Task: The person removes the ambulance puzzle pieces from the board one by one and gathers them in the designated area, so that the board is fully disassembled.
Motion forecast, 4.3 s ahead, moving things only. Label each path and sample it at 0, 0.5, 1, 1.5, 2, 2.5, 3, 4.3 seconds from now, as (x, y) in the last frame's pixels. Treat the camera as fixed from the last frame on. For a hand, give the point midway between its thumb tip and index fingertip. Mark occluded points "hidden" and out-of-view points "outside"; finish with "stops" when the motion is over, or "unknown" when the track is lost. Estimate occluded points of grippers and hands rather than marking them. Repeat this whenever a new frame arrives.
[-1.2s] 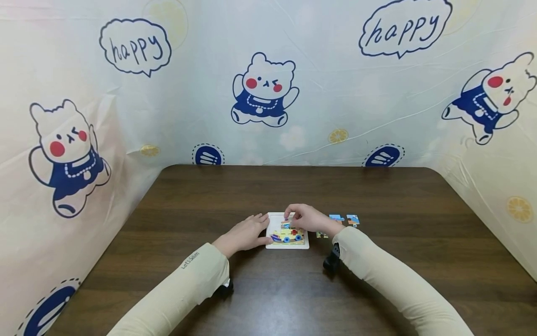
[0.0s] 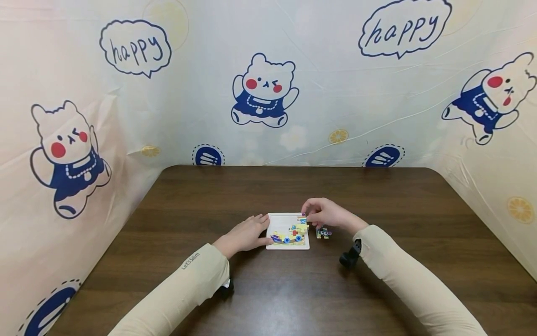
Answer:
yellow puzzle piece with ambulance window and siren: (302, 224) (322, 225) (337, 231) (340, 234) stops
right hand: (297, 217) (316, 217) (331, 224) (334, 227) (333, 226) (331, 223) (315, 217) (289, 231)

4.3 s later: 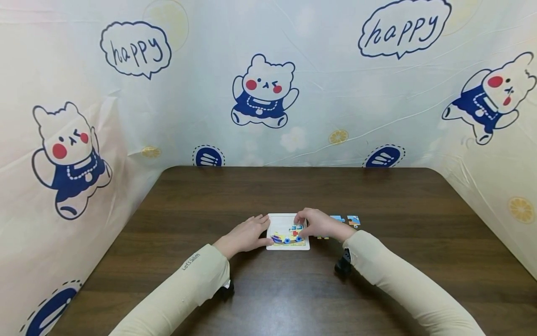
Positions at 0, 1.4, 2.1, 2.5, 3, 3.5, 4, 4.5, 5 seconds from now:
puzzle piece with red cross: (298, 231) (297, 230) (298, 231) (298, 229) (309, 222) (326, 219) (342, 220) (356, 230) (358, 234)
right hand: (289, 231) (290, 226) (292, 227) (294, 227) (306, 219) (323, 214) (341, 215) (352, 224) (353, 230)

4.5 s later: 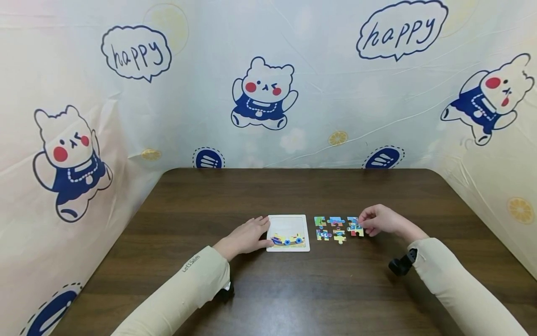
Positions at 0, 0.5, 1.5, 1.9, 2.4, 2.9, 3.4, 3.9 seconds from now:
right hand: (352, 225) (353, 231) (338, 220) (317, 223) (292, 228) (274, 236) stops

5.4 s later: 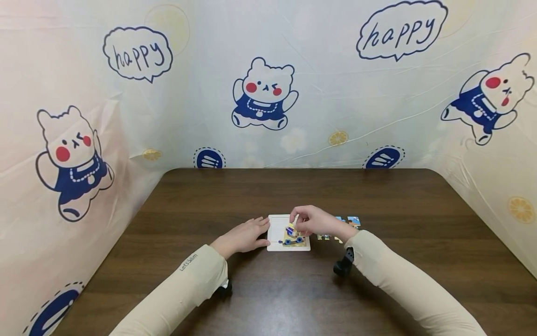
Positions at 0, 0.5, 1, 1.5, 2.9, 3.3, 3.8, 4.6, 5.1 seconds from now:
yellow corner puzzle piece with blue and red stripe: (290, 232) (310, 232) (322, 242) (327, 250) stops
right hand: (285, 226) (303, 227) (317, 236) (321, 243) (305, 231) (289, 233) (283, 240) stops

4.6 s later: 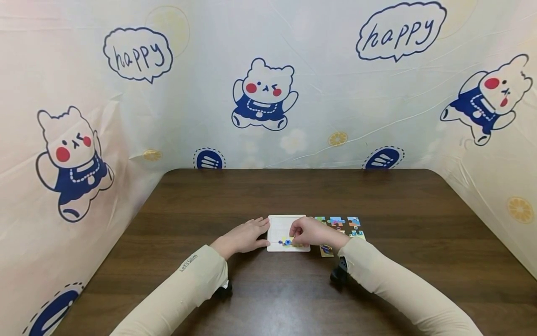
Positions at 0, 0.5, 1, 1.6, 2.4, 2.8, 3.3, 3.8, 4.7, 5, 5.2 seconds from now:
yellow edge puzzle piece with blue wheel: (288, 243) (288, 241) (288, 241) (293, 237) (325, 237) (337, 243) (345, 251) stops
right hand: (285, 241) (284, 238) (285, 238) (292, 234) (322, 232) (335, 240) (341, 245) (341, 246) (311, 235) (299, 235) (293, 238)

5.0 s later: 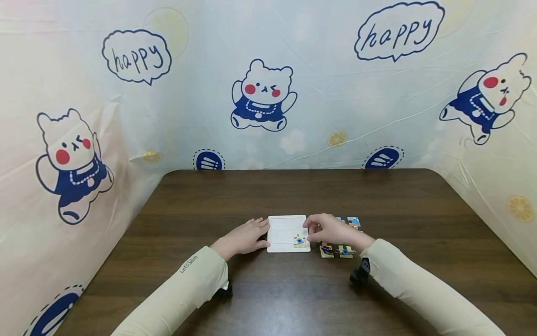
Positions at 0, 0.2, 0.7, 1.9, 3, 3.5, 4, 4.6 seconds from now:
yellow corner puzzle piece with blue wheel: (300, 242) (300, 242) (300, 241) (300, 240) (328, 234) (352, 240) (365, 250) hidden
right hand: (298, 236) (293, 238) (291, 241) (293, 235) (322, 228) (346, 233) (359, 242) unknown

